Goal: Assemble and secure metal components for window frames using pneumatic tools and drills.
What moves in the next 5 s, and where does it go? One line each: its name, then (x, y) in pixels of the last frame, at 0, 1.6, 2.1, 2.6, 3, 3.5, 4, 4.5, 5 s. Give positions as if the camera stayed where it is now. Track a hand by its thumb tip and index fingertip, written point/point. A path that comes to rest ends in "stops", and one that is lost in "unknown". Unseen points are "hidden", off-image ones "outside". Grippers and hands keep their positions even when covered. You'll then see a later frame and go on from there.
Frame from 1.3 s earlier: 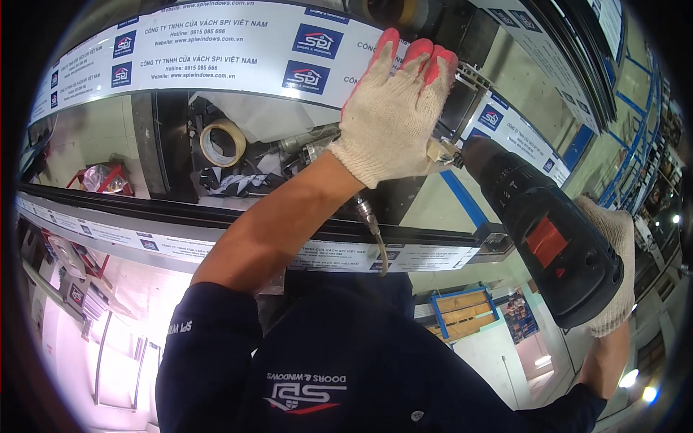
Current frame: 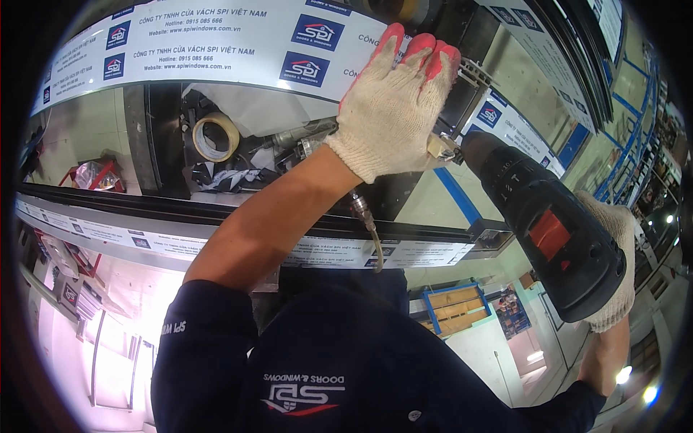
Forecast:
black cordless drill: (547, 227) (572, 268) (586, 283) (568, 254) (568, 249) (556, 217) (567, 161) (534, 97) (562, 253)
left hand: (444, 135)/(443, 52) (426, 144)/(418, 44) (420, 142)/(403, 42) (436, 144)/(429, 46) (433, 140)/(429, 47) (446, 142)/(433, 44) (449, 148)/(453, 57) (440, 137)/(445, 51) (425, 138)/(425, 41)
right hand: (549, 255)/(560, 203) (480, 220)/(511, 170) (552, 262)/(586, 215) (552, 275)/(580, 227) (566, 247)/(589, 209) (559, 210)/(578, 177) (571, 234)/(584, 217) (589, 196)/(600, 174) (574, 320)/(591, 312)

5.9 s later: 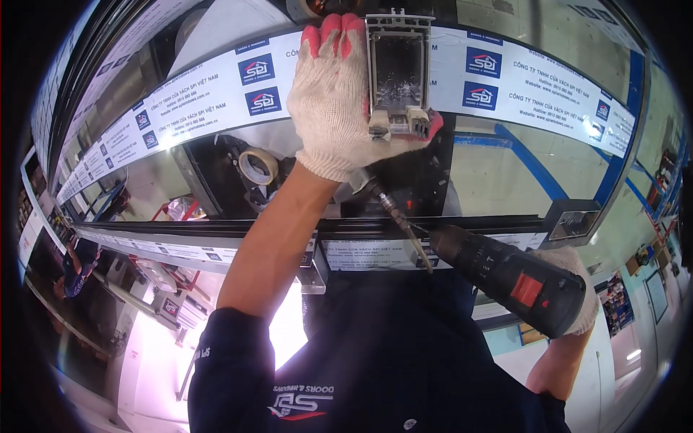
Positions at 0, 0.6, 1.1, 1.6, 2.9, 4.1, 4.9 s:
black cordless drill: (511, 279) (396, 307) (239, 195) (225, 176) stops
gray pneumatic screwdriver: (355, 181) (355, 181) (355, 181) (355, 181) (441, 242) (424, 371) (441, 366)
white paper sheet: (271, 137) (271, 137) (271, 137) (271, 137) (271, 137) (271, 137) (296, 115)
left hand: (421, 127)/(362, 22) (252, 150)/(208, 87) (253, 275)/(219, 253) (256, 283)/(223, 261) (309, 157)/(299, 145) (280, 248)/(286, 232) (275, 137)/(266, 122)
right hand: (515, 309)/(523, 274) (428, 295)/(426, 252) (293, 188)/(276, 150) (260, 175)/(256, 143) (428, 263)/(441, 244) (405, 365)/(400, 337) (422, 359)/(427, 333)

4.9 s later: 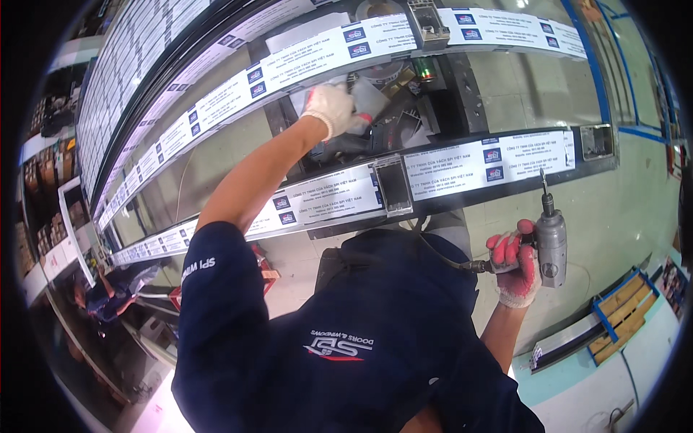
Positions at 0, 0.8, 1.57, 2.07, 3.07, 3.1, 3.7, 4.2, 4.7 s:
gray pneumatic screwdriver: (550, 247) (578, 146) (582, 150) (583, 148) (577, 152) (577, 156) (578, 137) (517, 101) (527, 103)
white paper sheet: (364, 100) (271, 162) (313, 127) stops
silver screw: hidden hidden hidden hidden hidden hidden (398, 99) (497, 158) hidden
left hand: (349, 114)/(341, 106) (284, 161)/(269, 159) (361, 148)/(363, 146) (365, 134)/(365, 131) (397, 134)/(401, 125) (397, 133)/(401, 124) (386, 108)/(392, 101) (505, 170)/(499, 166) (508, 151)/(506, 131)
right hand: (528, 250)/(520, 220) (566, 157)/(545, 135) (569, 160)/(550, 141) (570, 156)/(550, 140) (566, 163)/(554, 166) (568, 165)/(556, 174) (549, 159)/(534, 127) (507, 141)/(495, 110) (512, 127)/(514, 119)

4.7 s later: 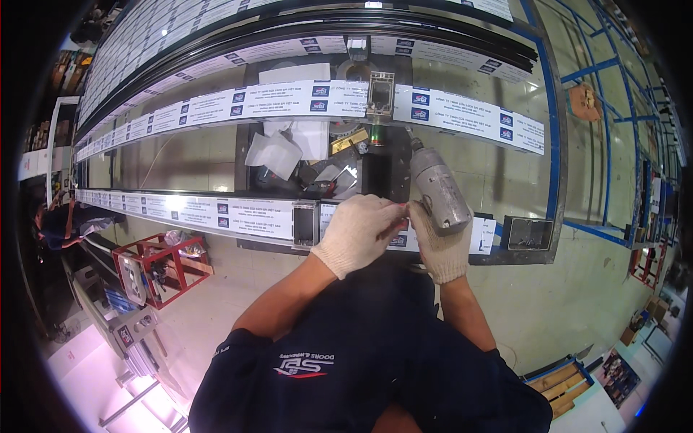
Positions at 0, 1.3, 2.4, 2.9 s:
gray pneumatic screwdriver: (437, 189) (464, 177) (445, 101) (447, 109)
silver screw: hidden (402, 136) (394, 110) (390, 109)
left hand: (399, 226)/(403, 209) (401, 134)/(415, 138) (399, 116)/(409, 106) (398, 115)/(407, 105)
right hand: (407, 207)/(415, 201) (446, 190)/(453, 167) (434, 125)/(444, 101) (440, 130)/(447, 111)

